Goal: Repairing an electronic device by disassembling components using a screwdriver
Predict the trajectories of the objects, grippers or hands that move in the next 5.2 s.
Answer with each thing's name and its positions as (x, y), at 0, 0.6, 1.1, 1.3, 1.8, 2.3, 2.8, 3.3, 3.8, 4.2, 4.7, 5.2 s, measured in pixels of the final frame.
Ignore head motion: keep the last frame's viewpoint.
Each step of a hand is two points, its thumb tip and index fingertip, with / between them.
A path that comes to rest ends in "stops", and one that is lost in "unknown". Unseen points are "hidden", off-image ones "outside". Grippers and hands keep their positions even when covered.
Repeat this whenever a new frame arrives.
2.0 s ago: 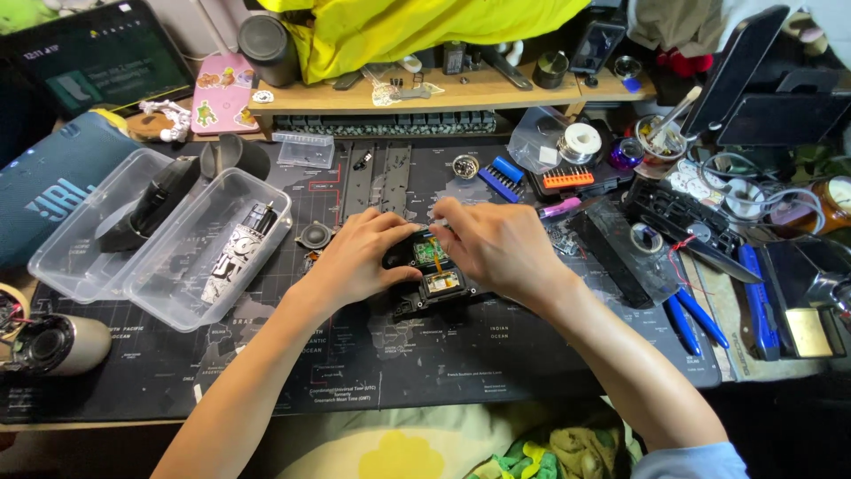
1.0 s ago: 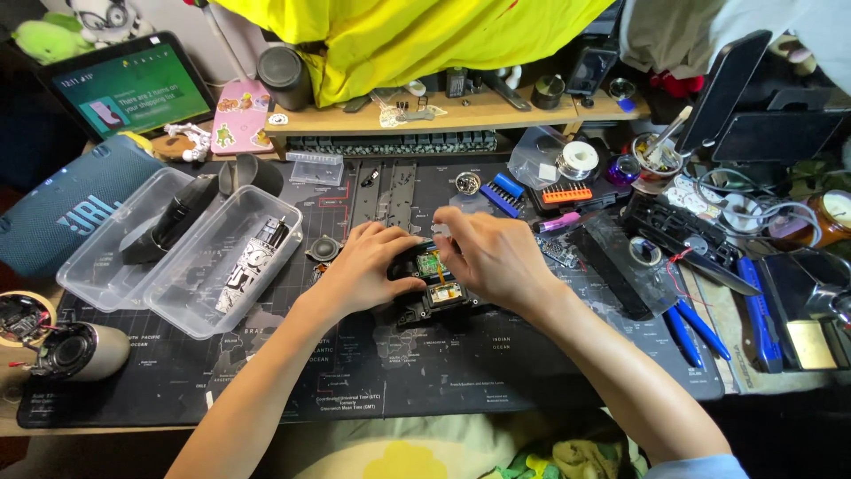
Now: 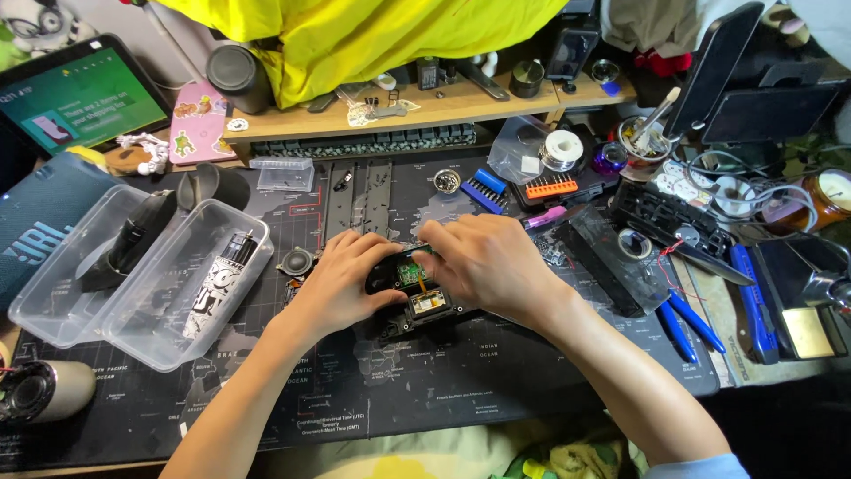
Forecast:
orange and black precision screwdriver: (424, 246) (429, 244) (425, 243) (428, 242) (420, 245) (428, 240) (422, 241) (424, 241) (420, 242) (428, 241) (421, 246) (442, 247)
left hand: (402, 301)/(400, 253) (403, 300)/(400, 252) (404, 300)/(400, 252) (403, 300)/(400, 253) (402, 299)/(400, 252) (403, 302)/(398, 252) (403, 302)/(401, 255) (400, 298)/(399, 254) (402, 296)/(399, 252) (406, 295)/(402, 252) (406, 294)/(403, 253) (415, 283)/(415, 233)
right hand: (426, 253)/(433, 247) (439, 250)/(432, 241) (432, 244)/(431, 244) (439, 243)/(433, 240) (427, 252)/(433, 248) (435, 250)/(420, 232) (430, 251)/(420, 236) (436, 252)/(430, 234) (429, 243)/(423, 239) (428, 251)/(419, 233) (433, 250)/(415, 241) (438, 249)/(406, 227)

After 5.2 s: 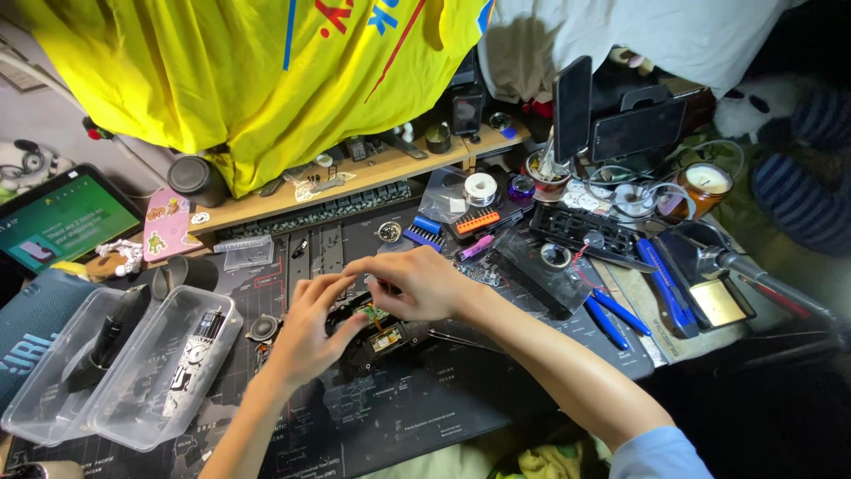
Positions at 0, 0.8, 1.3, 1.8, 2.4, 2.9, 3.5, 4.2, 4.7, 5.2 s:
orange and black precision screwdriver: (378, 283) (366, 290) (346, 289) (371, 275) (412, 251) (404, 255) (401, 259) (397, 265) stops
left hand: (369, 322)/(361, 278) (379, 298)/(382, 288) (365, 298)/(361, 290) (363, 318)/(362, 303) (354, 306)/(346, 299) (366, 348)/(357, 336) (377, 349)/(373, 340) unknown
right hand: (375, 286)/(343, 273) (533, 138)/(589, 102) (403, 233)/(402, 168) (356, 299)/(339, 290) (385, 236)/(377, 225) (384, 229)/(377, 223) (380, 236)/(372, 232) (376, 243)/(367, 238) stops

